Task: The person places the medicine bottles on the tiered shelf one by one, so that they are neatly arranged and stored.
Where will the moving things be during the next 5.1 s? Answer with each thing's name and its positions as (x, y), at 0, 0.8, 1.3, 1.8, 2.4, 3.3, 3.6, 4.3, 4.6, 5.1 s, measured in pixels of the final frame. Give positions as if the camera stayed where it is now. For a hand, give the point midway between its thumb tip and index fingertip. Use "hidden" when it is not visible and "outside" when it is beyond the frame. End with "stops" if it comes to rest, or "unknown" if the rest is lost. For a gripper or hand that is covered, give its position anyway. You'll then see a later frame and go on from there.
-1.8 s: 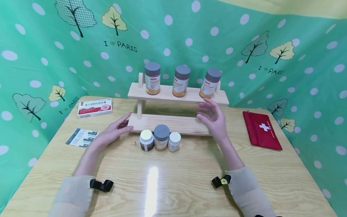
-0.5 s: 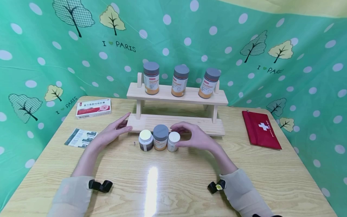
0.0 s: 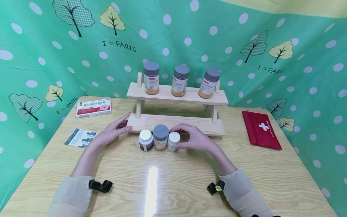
small white medicine bottle: (173, 142) (173, 142) (176, 140) (180, 137) (190, 130) (202, 122) (204, 121) stops
right hand: (169, 140) (170, 140) (172, 138) (177, 133) (188, 126) (201, 117) (202, 116) (204, 114) (204, 111) (200, 103)

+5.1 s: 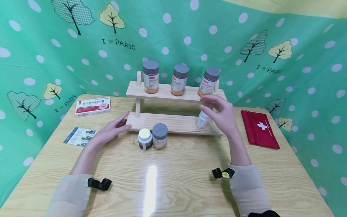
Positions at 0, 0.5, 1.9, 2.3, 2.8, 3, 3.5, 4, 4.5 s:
gray-capped bottle with orange and white label: (159, 136) (159, 136) (159, 136) (160, 136) (163, 135) (165, 132) (170, 126) (173, 119) (176, 117)
right hand: (200, 102) (175, 106) (152, 133) (153, 133) (156, 129) (159, 126) (165, 119) (169, 112) (171, 109)

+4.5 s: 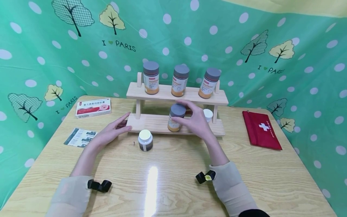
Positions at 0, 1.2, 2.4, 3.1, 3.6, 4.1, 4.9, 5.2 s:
dark bottle with white cap: (145, 140) (145, 140) (145, 140) (145, 140) (145, 141) (145, 141) (145, 128) (145, 124)
right hand: (172, 109) (173, 107) (139, 117) (133, 133) (136, 135) (136, 134) (139, 121) (138, 117)

